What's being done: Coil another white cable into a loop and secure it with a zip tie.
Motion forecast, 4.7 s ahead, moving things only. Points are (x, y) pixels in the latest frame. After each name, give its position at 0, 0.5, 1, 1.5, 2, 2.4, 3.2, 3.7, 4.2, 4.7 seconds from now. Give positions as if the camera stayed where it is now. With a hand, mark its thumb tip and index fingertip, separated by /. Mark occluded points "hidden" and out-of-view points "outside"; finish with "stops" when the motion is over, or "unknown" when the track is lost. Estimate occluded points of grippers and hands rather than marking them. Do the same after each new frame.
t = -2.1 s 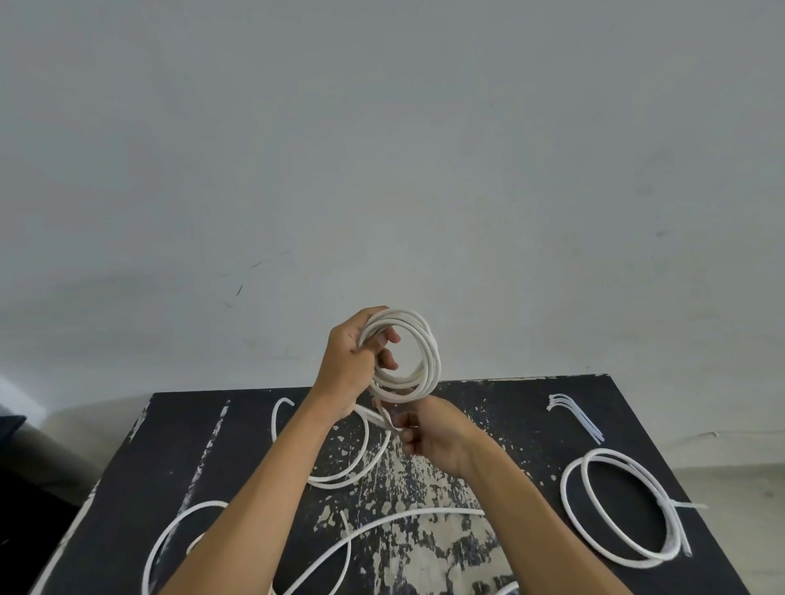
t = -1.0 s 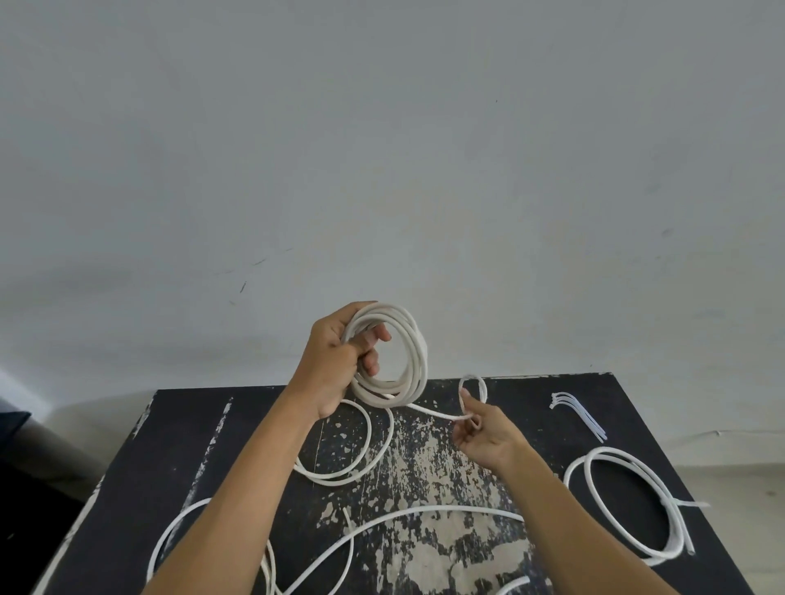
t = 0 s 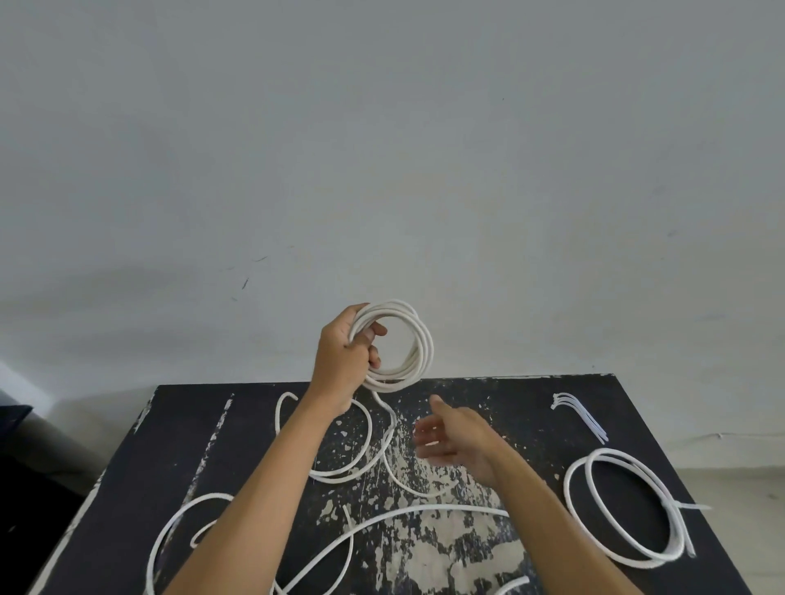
thin white cable: (392, 348) (377, 364) (407, 376) (422, 374) (423, 347) (401, 330) (442, 379) (474, 386) (513, 384) (514, 381)
left hand: (367, 330)/(381, 315) (347, 347)/(369, 333) (384, 357)/(409, 346) (418, 363)/(398, 379) (406, 338)/(415, 349) (376, 328)/(386, 336) (437, 375)/(423, 346) (478, 365)/(481, 330) (508, 356)/(514, 348) (511, 358)/(515, 351)
right hand: (429, 403)/(419, 431) (457, 383)/(445, 385) (435, 322)/(412, 312) (427, 329)/(418, 329) (445, 306)/(430, 304) (476, 361)/(480, 360) (463, 359)/(455, 355) (483, 363)/(472, 353) (543, 364)/(525, 367) (569, 406)/(570, 399)

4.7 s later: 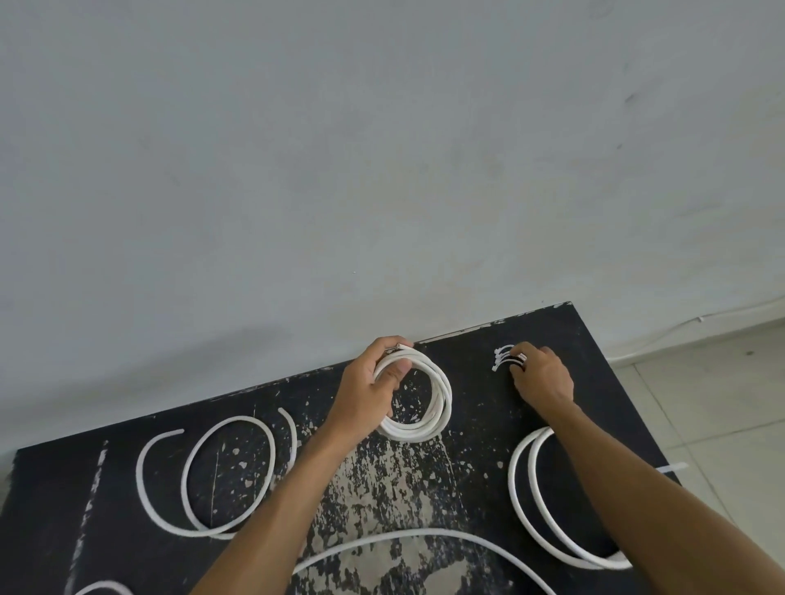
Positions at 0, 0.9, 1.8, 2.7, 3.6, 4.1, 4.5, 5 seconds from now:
thin white cable: (412, 394) (362, 428) outside outside outside outside outside outside
white zip tie: hidden (480, 361) (256, 507) (89, 559) (41, 558) outside outside (75, 578)
left hand: (405, 358)/(410, 346) (355, 384)/(364, 371) (200, 550)/(157, 443) outside/(108, 578) outside/(55, 587) outside outside/(29, 560) (63, 544)/(87, 551)
right hand: (514, 365)/(515, 353) (482, 357)/(475, 351) (258, 476)/(263, 485) (99, 500)/(92, 495) (107, 520)/(64, 540) outside (6, 538)/(2, 559) (88, 512)/(86, 520)

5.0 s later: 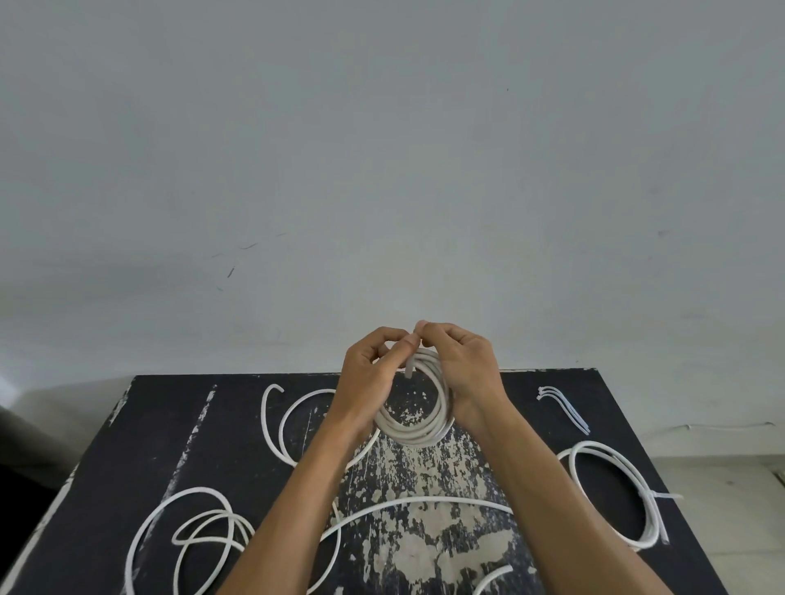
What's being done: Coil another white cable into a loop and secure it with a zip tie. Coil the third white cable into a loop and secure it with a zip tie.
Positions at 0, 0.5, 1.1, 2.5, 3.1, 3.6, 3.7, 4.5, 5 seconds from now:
thin white cable: (413, 396) (418, 417) (430, 398) (731, 436) (699, 465) (604, 509) stops
white zip tie: (412, 353) (421, 349) (408, 338) (660, 433) (653, 445) (611, 458) stops
thick white cable: (386, 504) (386, 504) (386, 504) (386, 504) (386, 504) (416, 496) (419, 495) (473, 557) (429, 539)
left hand: (416, 334)/(422, 342) (420, 356)/(425, 365) (397, 334)/(403, 350) (577, 484)/(562, 459) (525, 476)/(523, 460) (411, 530)/(421, 493) (414, 534)/(424, 498) (440, 527)/(447, 518) (425, 468)/(434, 462)
right hand: (415, 330)/(412, 334) (424, 324)/(421, 333) (430, 387)/(426, 383) (621, 511)/(617, 502) (595, 507)/(600, 483) outside/(497, 573) outside/(493, 570) (508, 488)/(512, 485) (481, 520)/(483, 535)

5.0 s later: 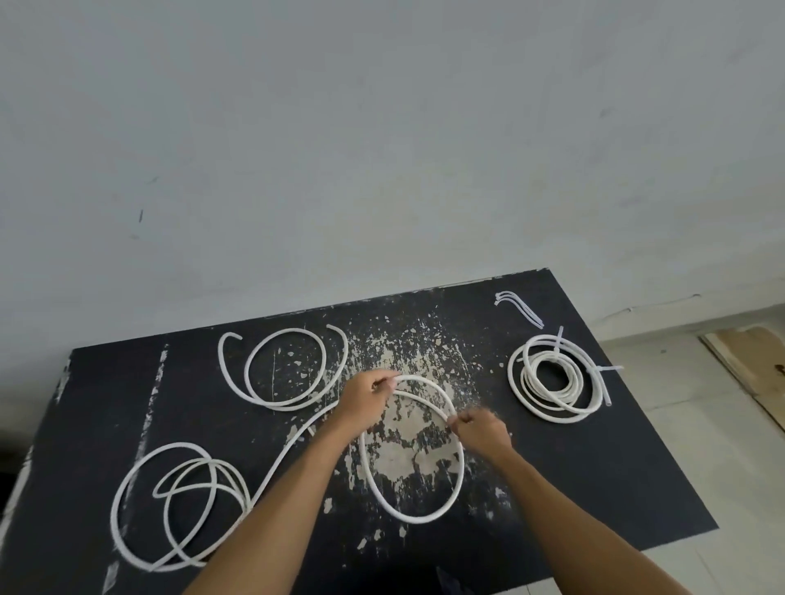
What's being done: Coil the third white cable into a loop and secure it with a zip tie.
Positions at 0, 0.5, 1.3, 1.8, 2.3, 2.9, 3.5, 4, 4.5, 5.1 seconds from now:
thick white cable: (411, 444) (405, 417) (420, 353) (422, 290) (401, 262) (367, 254) (391, 303) (379, 298) (394, 277) (358, 258)
left hand: (391, 382)/(399, 375) (383, 356)/(394, 345) (382, 267)/(394, 271) (327, 219)/(342, 258) (311, 228)/(339, 246) (283, 246)/(325, 250) (323, 241)/(358, 234) (317, 248)/(328, 231) (333, 289)/(348, 308) (288, 223)/(306, 227)
right hand: (449, 417)/(452, 430) (449, 431)/(455, 415) (418, 290)/(399, 278) (444, 213)/(423, 231) (444, 208)/(423, 192) (407, 226)/(391, 204) (378, 221)/(353, 213) (390, 238)/(369, 225) (428, 233)/(408, 226) (387, 257)/(366, 249)

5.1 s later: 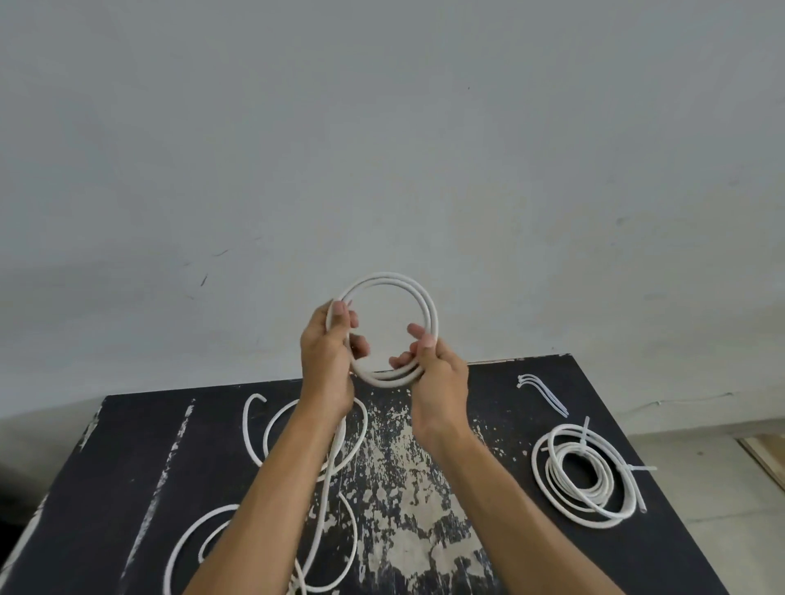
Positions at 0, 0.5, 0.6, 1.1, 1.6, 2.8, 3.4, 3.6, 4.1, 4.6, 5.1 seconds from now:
thick white cable: (385, 330) (380, 371) (385, 372) (371, 354) (353, 359) (364, 380) (361, 354) (359, 331) (362, 316) (356, 344) (380, 300)
left hand: (340, 303)/(355, 307) (375, 325)/(377, 308) (368, 340)/(372, 308) (331, 320)/(354, 326) (335, 298)/(358, 307) (370, 308)/(344, 336) (324, 315)/(341, 315) (311, 295)/(331, 287) (311, 264)/(331, 259) (326, 288)/(345, 272) (354, 305)/(350, 292)
right hand: (424, 338)/(405, 329) (388, 315)/(382, 337) (399, 308)/(397, 345) (422, 314)/(409, 345) (403, 330)/(381, 327) (373, 318)/(367, 320) (398, 307)/(382, 306) (410, 294)/(393, 295) (415, 279)/(396, 288) (377, 298)/(375, 301) (424, 276)/(415, 275)

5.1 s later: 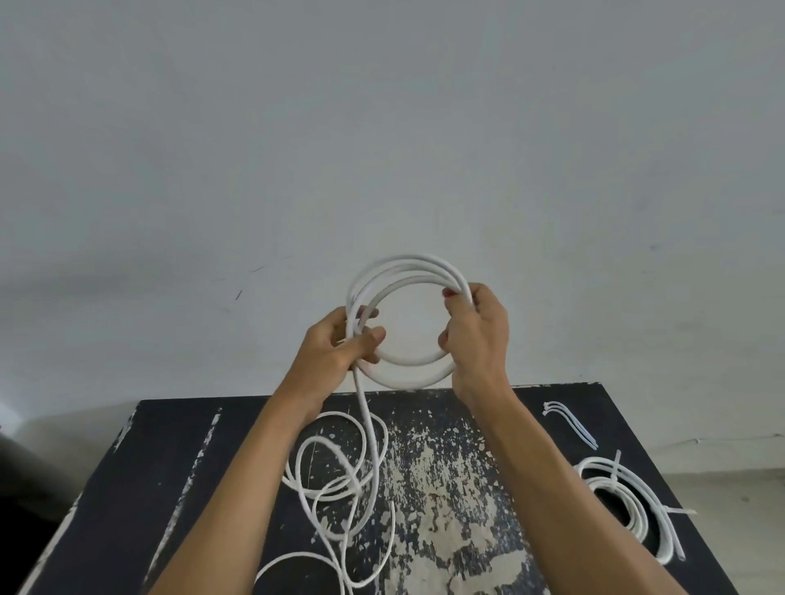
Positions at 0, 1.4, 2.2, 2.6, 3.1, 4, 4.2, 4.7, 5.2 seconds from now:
thick white cable: (408, 321) (397, 369) (431, 311) (423, 330) (414, 338) (388, 313) (380, 309) (380, 363) (389, 373)
left hand: (383, 325)/(379, 312) (374, 310)/(388, 300) (415, 390)/(417, 394) (400, 346)/(404, 359) (380, 335)/(382, 332) (344, 296)/(348, 276) (333, 291)/(340, 273) (331, 335)/(340, 309) (349, 357)/(373, 334)
right hand: (452, 299)/(444, 298) (425, 299)/(413, 332) (491, 291)/(478, 319) (483, 322)/(460, 350) (469, 298)/(441, 327) (352, 468)/(337, 443) (367, 469)/(372, 484) (458, 382)/(472, 362) (430, 330)/(420, 322)

